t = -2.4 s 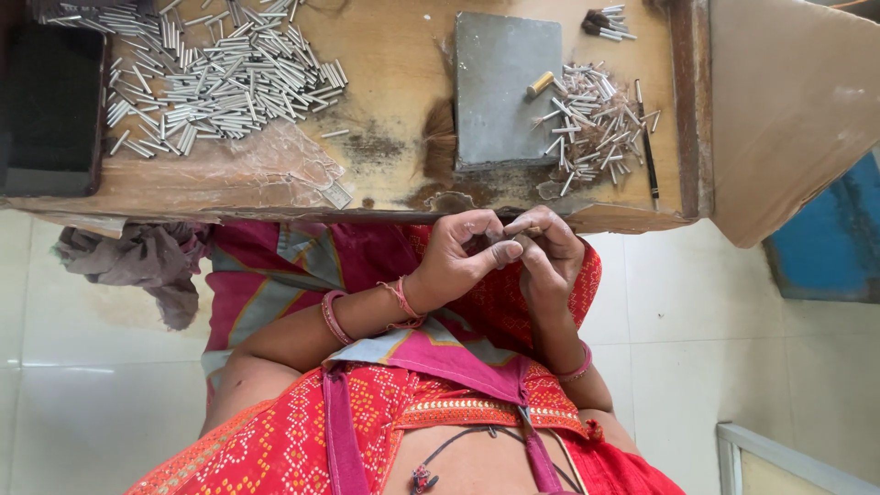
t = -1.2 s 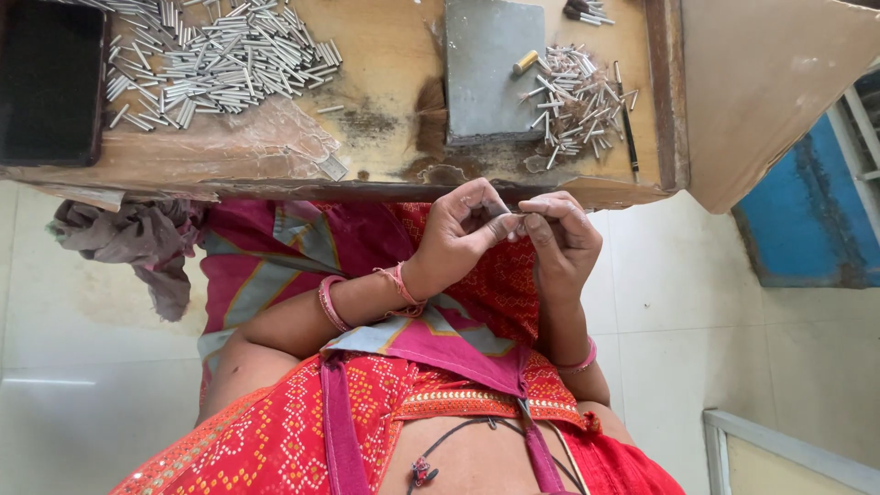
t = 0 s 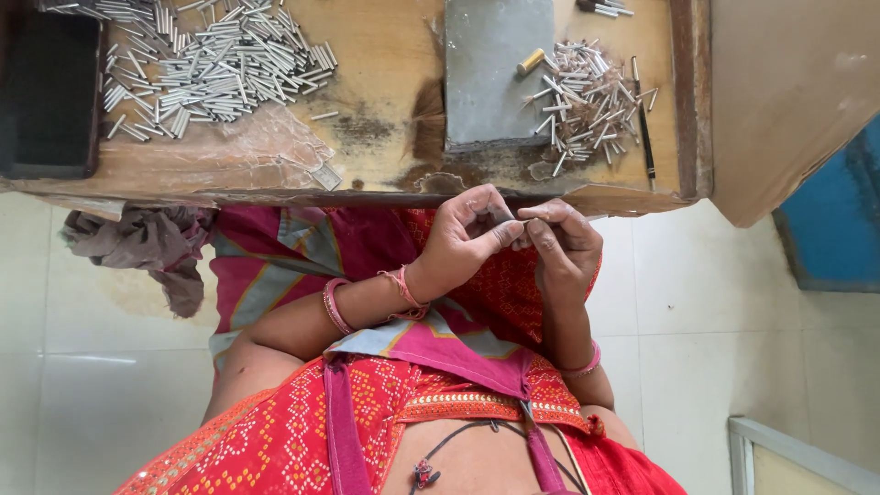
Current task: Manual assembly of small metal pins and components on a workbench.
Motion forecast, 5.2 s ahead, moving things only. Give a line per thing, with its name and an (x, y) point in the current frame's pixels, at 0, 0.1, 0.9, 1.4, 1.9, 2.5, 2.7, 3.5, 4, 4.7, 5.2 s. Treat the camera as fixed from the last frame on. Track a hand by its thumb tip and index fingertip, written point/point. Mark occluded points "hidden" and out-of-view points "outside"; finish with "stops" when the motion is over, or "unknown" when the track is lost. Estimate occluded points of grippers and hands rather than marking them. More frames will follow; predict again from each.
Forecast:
small silver ferrule with bristles: (520, 223) (519, 224) (519, 220) (520, 224) (523, 233) (519, 238) (519, 241) (496, 216) (501, 216) (507, 220) (631, 103)
left hand: (518, 226)/(506, 227) (517, 227)/(506, 226) (512, 217)/(501, 226) (513, 227)/(501, 226) (516, 233)/(499, 240) (516, 244)/(498, 245) (512, 238)/(494, 252) (499, 220)/(483, 231) (500, 221)/(487, 230) (497, 214)/(485, 222) (461, 223)/(447, 208)
right hand: (534, 222)/(529, 214) (534, 221)/(530, 215) (530, 224)/(528, 214) (533, 228)/(535, 216) (531, 235)/(536, 226) (522, 245)/(529, 233) (523, 245)/(528, 234) (498, 234)/(506, 208) (504, 227)/(513, 203) (506, 224)/(505, 206) (645, 108)/(648, 106)

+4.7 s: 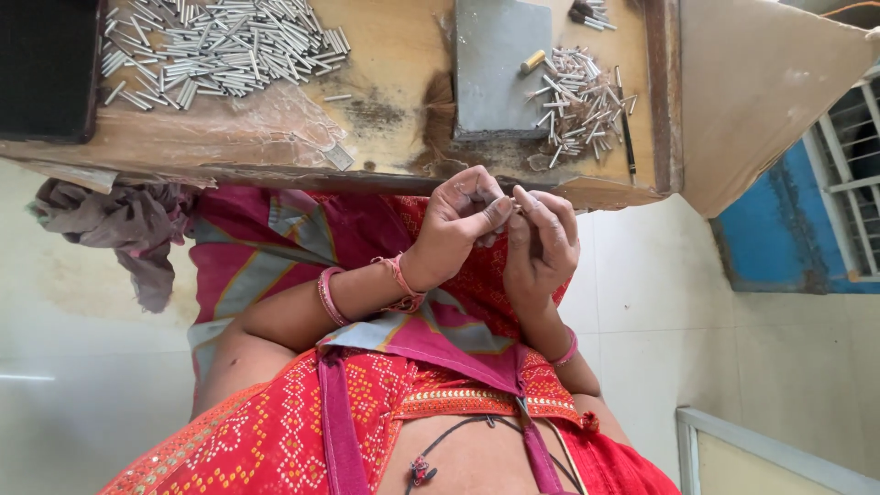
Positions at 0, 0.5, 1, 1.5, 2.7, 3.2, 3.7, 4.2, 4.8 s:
small silver ferrule with bristles: (517, 206) (622, 111) hidden hidden hidden hidden hidden hidden hidden
tuft of brown bristles: hidden hidden hidden hidden hidden hidden (472, 166) (503, 165) (540, 141)
left hand: (507, 201)/(495, 208) (506, 190)/(500, 173) (410, 173)/(399, 166) (351, 169)/(332, 177) (462, 124)/(459, 105) (456, 107)/(458, 86) (456, 109)/(476, 94) (499, 168)/(499, 161) (542, 40)/outside
right hand: (517, 209)/(518, 192) (633, 117)/(636, 115) (591, 87)/(599, 62) (479, 155)/(480, 139) (487, 119)/(491, 108) (471, 184)/(470, 169) (473, 171)/(477, 165) (504, 184)/(507, 165) (555, 135)/(551, 132)

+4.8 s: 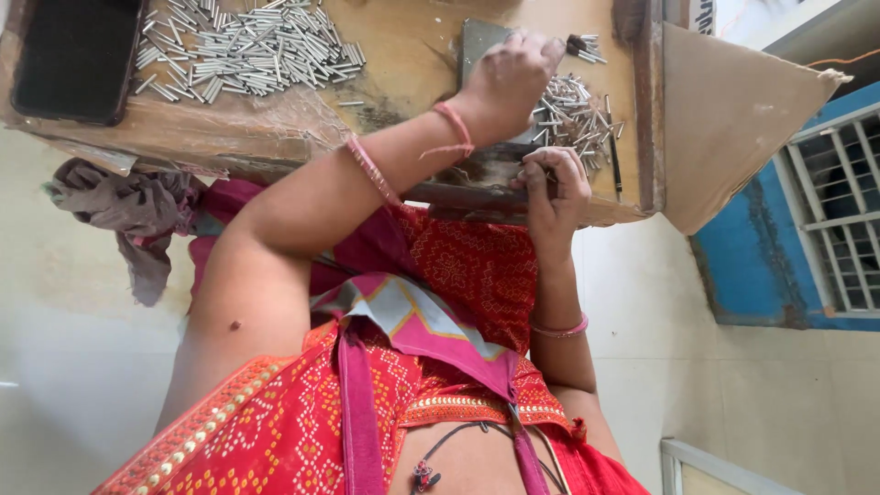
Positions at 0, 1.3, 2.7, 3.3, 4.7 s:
brass tube: hidden (499, 123) (504, 120) (495, 142) (495, 142)
tuft of brown bristles: (520, 165) (509, 119) (531, 114) (508, 194) (483, 229)
left hand: (523, 79)/(550, 37) (505, 132)/(495, 116) (509, 133)/(509, 97) (492, 186)/(483, 189) (443, 182)/(444, 177)
right hand: (533, 161)/(530, 157) (518, 111)/(517, 103) (542, 100)/(543, 108) (558, 205)/(553, 207) (498, 225)/(503, 222)

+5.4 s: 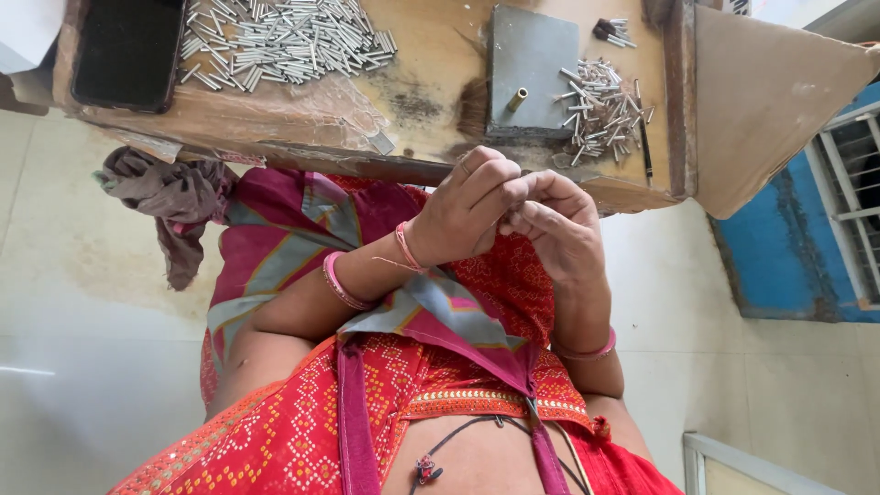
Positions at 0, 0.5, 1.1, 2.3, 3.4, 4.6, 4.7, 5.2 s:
small silver ferrule: hidden (530, 188) (526, 196) (536, 204) (540, 174) hidden hidden hidden
tuft of brown bristles: (523, 192) (538, 191) (531, 199) (543, 206) hidden hidden hidden hidden
left hand: (513, 210)/(526, 181) (521, 193)/(510, 183) (522, 202)/(503, 195) (533, 210)/(521, 206) (530, 176)/(519, 179) (458, 19)/(484, 22) (461, 18)/(482, 18) (467, 49)/(466, 55)
right hand: (541, 197)/(531, 186) (555, 200)/(555, 194) (537, 201)/(540, 196) (539, 208)/(553, 199) (538, 183)/(545, 175) (512, 90)/(512, 65) (522, 79)/(524, 57) (476, 127)/(470, 112)

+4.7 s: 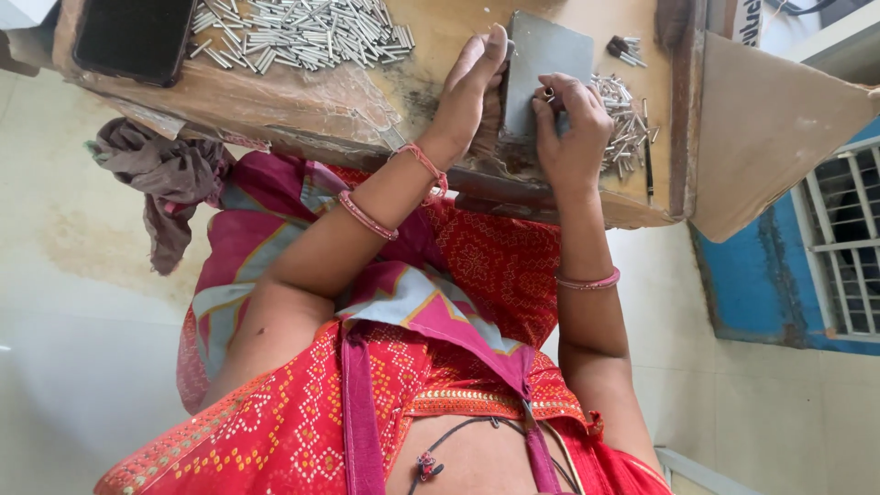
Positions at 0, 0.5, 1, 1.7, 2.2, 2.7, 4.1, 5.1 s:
tuft of brown bristles: hidden hidden hidden (537, 173) (523, 169) (527, 168) (549, 188) (563, 224)
left hand: (490, 37)/(507, 38) (491, 67)/(490, 72) (483, 126)/(487, 108) (528, 177)/(533, 168) (520, 177)/(517, 174) (393, 75)/(410, 51) (541, 192)/(554, 180) (540, 216)/(537, 204)
right hand: (542, 101)/(547, 81) (494, 144)/(490, 129) (500, 130)/(503, 121) (539, 175)/(534, 172) (518, 188)/(534, 172) (540, 168)/(540, 164) (562, 192)/(552, 185) (578, 233)/(580, 225)

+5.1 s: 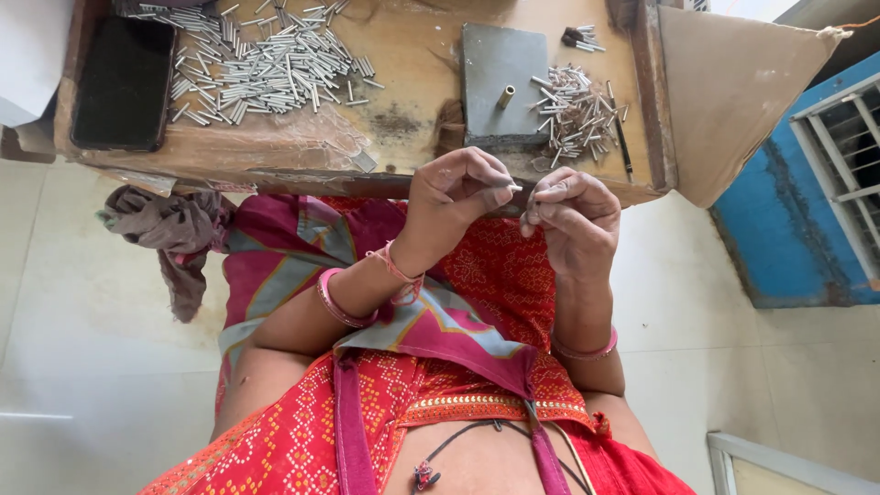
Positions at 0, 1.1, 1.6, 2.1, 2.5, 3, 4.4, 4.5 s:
small silver ferrule: (512, 188) (504, 206) (500, 210) (502, 206) (502, 204) (503, 205) stops
tuft of brown bristles: (532, 201) (515, 208) (511, 211) (512, 209) (515, 208) (516, 210) (514, 217) (514, 217)
left hand: (508, 196)/(501, 185) (510, 209)/(499, 203) (510, 213)/(500, 210) (513, 209)/(504, 206) (515, 208)/(506, 203) (516, 211)/(507, 204) (515, 218)/(509, 210) (515, 219)/(508, 211)
right hand: (550, 207)/(548, 198) (530, 209)/(526, 203) (525, 213)/(521, 206) (526, 209)/(522, 203) (529, 207)/(526, 200) (528, 209)/(523, 201) (526, 219)/(524, 212) (525, 220)/(523, 213)

